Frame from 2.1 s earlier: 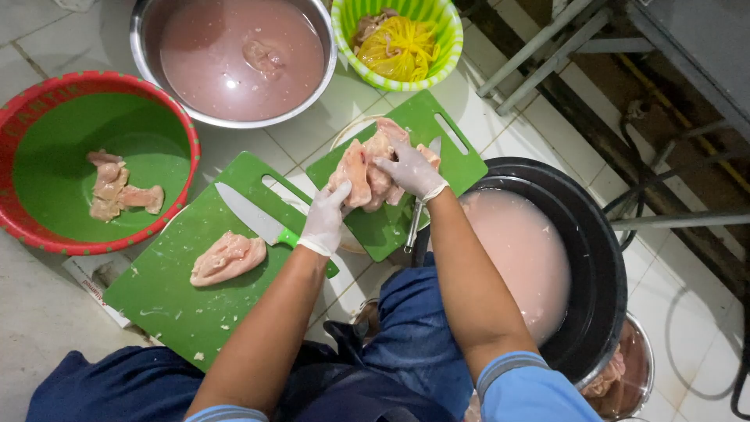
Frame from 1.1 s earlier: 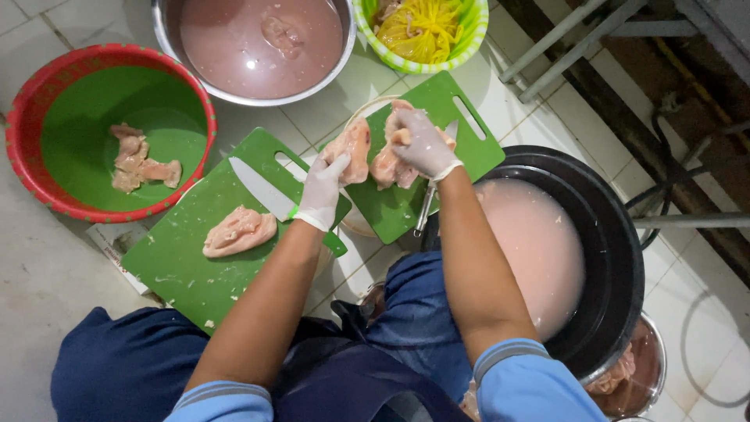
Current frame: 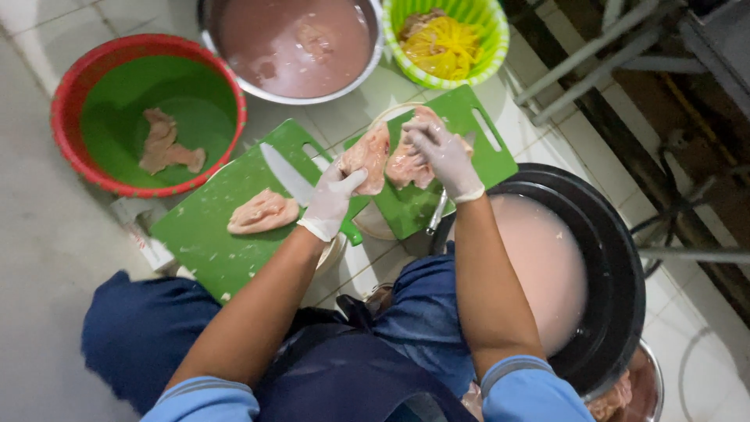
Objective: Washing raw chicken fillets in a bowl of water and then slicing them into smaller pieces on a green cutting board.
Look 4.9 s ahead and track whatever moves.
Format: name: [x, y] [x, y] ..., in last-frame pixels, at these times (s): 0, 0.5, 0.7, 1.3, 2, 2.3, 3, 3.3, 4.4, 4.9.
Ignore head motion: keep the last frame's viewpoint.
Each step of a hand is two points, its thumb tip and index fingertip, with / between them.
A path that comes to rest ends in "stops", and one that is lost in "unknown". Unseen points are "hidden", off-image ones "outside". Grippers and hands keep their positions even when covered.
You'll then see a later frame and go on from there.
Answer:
green-handled knife: [305, 191] [305, 191] [305, 191] [305, 191] [315, 189] [324, 200] [327, 203] [326, 205] [311, 216] [300, 233]
raw chicken fillet: [368, 158] [337, 194] [400, 155] [426, 138] stops
raw chicken fillet: [264, 212] [264, 212] [268, 213] [271, 211] [280, 211] [283, 216] [281, 217] [281, 216] [280, 199] [288, 194]
left hand: [370, 169]/[369, 150] [295, 217]/[296, 213] [241, 220]/[244, 216] [265, 231]/[245, 205] [262, 218]/[252, 204] [259, 229]/[252, 213] [253, 207]/[251, 205] [251, 207]/[251, 203] [252, 209]/[246, 180] [267, 200]/[257, 192]
right hand: [409, 135]/[403, 129] [338, 182]/[341, 173] [400, 142]/[407, 134] [488, 140]/[496, 133] [330, 214]/[325, 182] [341, 226]/[333, 196] [342, 227]/[335, 197] [342, 228]/[333, 199] [325, 242]/[316, 208] [306, 258]/[301, 221]

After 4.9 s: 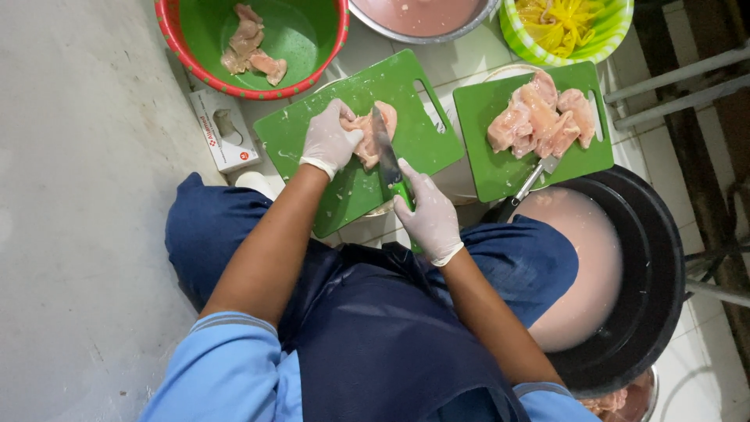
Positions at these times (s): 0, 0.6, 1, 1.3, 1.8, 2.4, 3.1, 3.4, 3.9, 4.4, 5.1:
green-handled knife: [393, 173] [382, 173] [366, 131] [379, 186] [395, 188] [401, 185] [396, 183] [389, 182] [378, 150] [374, 162] [363, 153]
left hand: [361, 132]/[352, 122] [364, 128]/[353, 120] [361, 127]/[353, 122] [353, 128]/[348, 120] [360, 130]/[350, 126] [355, 130]/[345, 116] [359, 131]/[353, 118] [354, 128]/[353, 122] [356, 131]/[346, 128] [351, 129]/[343, 127] [337, 129]/[332, 126]
right hand: [396, 200]/[400, 162] [389, 199]/[389, 160] [373, 163]/[373, 127] [384, 213]/[382, 172] [401, 217]/[401, 176] [403, 210]/[407, 170] [400, 208]/[403, 169] [396, 206]/[396, 168] [382, 171]/[383, 140] [383, 186]/[382, 151] [371, 174]/[366, 140]

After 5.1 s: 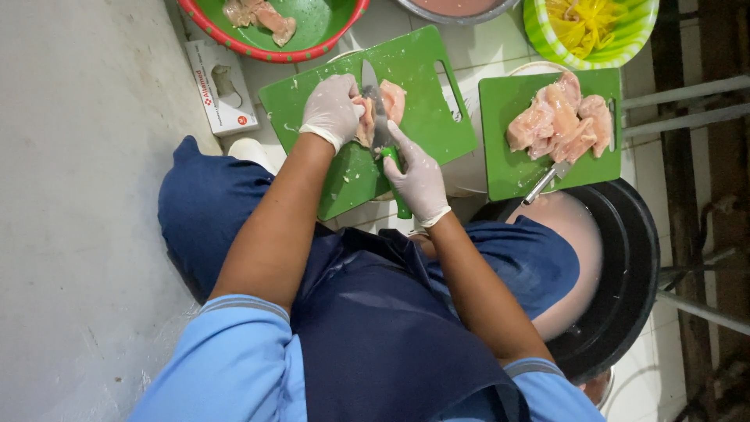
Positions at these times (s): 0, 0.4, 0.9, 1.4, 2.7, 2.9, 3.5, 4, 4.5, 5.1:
green-handled knife: [383, 138] [383, 146] [407, 209] [379, 156] [447, 166] [446, 170] [466, 177] [468, 182] [443, 163] [440, 162]
raw chicken fillet: [389, 108] [390, 109] [387, 118] [384, 118] [384, 118] [385, 122] [412, 117] [426, 115] [396, 118] [416, 119]
small raw chicken piece: hidden hidden [350, 110] [328, 115] [283, 21] stops
left hand: [356, 107]/[351, 104] [354, 109]/[350, 107] [355, 97]/[346, 96] [346, 123]/[344, 118] [356, 62]/[359, 47] [380, 122]/[381, 91] [416, 104]/[412, 94] [418, 128]/[427, 103] [382, 125]/[376, 101] [415, 157]/[412, 111]
right hand: [390, 162]/[389, 124] [391, 170]/[389, 132] [424, 232]/[415, 197] [385, 183]/[380, 146] [449, 187]/[462, 154] [449, 191]/[463, 158] [467, 195]/[483, 165] [470, 205]/[486, 177] [444, 187]/[455, 155] [444, 188]/[450, 152]

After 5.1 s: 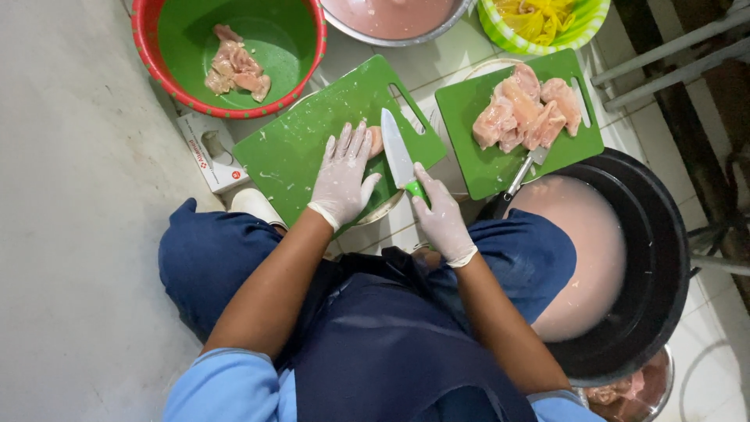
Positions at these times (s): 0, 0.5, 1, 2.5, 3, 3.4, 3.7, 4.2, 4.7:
green-handled knife: [405, 176] [405, 187] [388, 149] [377, 178] [368, 185] [364, 190] [364, 210] [377, 239] [428, 209]
raw chicken fillet: [370, 142] [364, 142] [363, 143] [362, 144] [363, 143] [362, 143] [363, 147] [355, 155] [372, 152]
left hand: [380, 176]/[369, 135] [383, 181]/[375, 137] [380, 183]/[376, 142] [360, 178]/[351, 141] [364, 179]/[352, 141] [364, 177]/[351, 143] [364, 179]/[352, 141] [292, 126]/[295, 109] [368, 165]/[363, 139]
right hand: [415, 199]/[414, 165] [409, 207]/[410, 170] [390, 161]/[394, 132] [379, 189]/[380, 160] [370, 197]/[372, 165] [362, 203]/[365, 172] [365, 225]/[366, 193] [382, 252]/[373, 221] [435, 222]/[432, 190]

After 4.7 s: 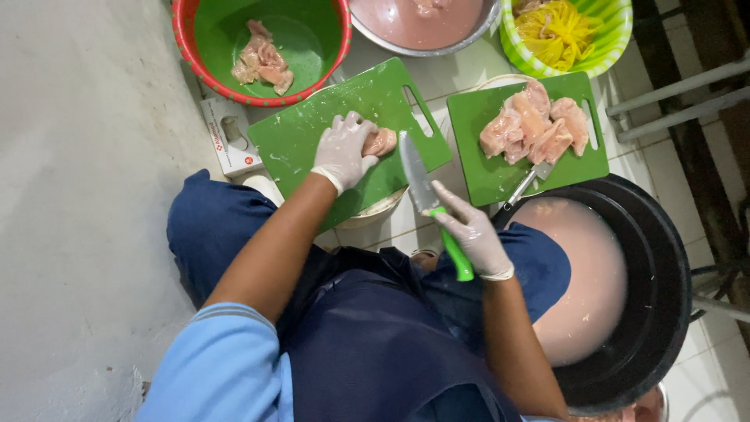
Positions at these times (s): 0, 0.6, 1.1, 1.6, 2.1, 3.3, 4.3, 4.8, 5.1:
green-handled knife: [427, 203] [389, 189] [354, 162] [349, 183] [356, 207] [362, 216] [411, 178] [422, 189] [421, 188]
raw chicken fillet: [379, 142] [365, 144] [360, 140] [360, 140] [360, 140] [360, 140] [360, 140] [376, 136] [383, 131]
thin raw chicken slice: hidden [331, 138] [339, 140] [339, 140] [321, 133] [295, 88] [249, 46] stops
left hand: [375, 159]/[373, 134] [315, 127]/[312, 119] [317, 124]/[315, 119] [316, 121]/[314, 118] [296, 125]/[292, 113] [268, 69]/[270, 64] [282, 35]/[289, 32] [378, 136]/[370, 132] [381, 142]/[377, 141]
right hand: [432, 216]/[433, 185] [390, 202]/[396, 167] [355, 175]/[363, 141] [344, 197]/[353, 156] [360, 223]/[357, 182] [372, 233]/[361, 192] [413, 194]/[423, 166] [424, 206]/[432, 179] [423, 203]/[433, 177]

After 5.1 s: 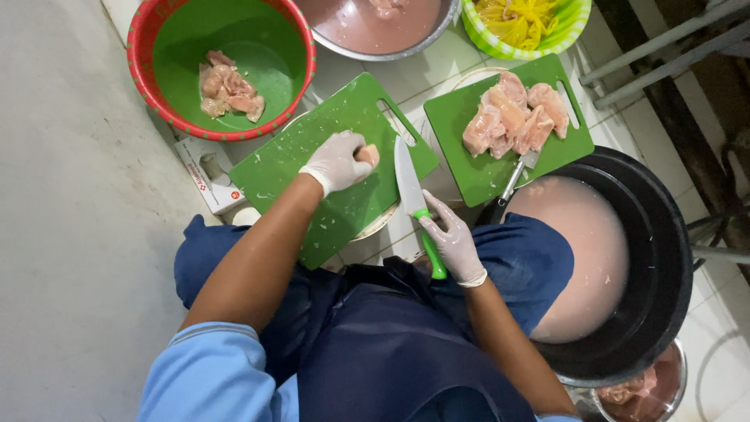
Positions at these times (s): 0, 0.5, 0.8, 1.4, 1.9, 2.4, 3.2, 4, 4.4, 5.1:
green-handled knife: [415, 205] [421, 204] [425, 205] [429, 205] [444, 208] [446, 201] [415, 198] [372, 157] [374, 178] [383, 239]
raw chicken fillet: [367, 156] [350, 132] [325, 124] [313, 144] [364, 171] [369, 160] [356, 172] [354, 172] [351, 172] [355, 161]
left hand: [366, 165]/[361, 164] [361, 132]/[351, 129] [330, 124]/[328, 112] [320, 150]/[321, 149] [367, 157]/[361, 149] [369, 166]/[359, 159] [351, 147]/[349, 137] [349, 152]/[345, 146] stops
right hand: [419, 220]/[424, 192] [427, 221]/[432, 194] [430, 220]/[435, 193] [435, 218]/[439, 192] [447, 222]/[451, 196] [452, 216]/[457, 191] [421, 213]/[424, 186] [376, 171]/[378, 146] [381, 193]/[381, 167] [391, 257]/[386, 229]

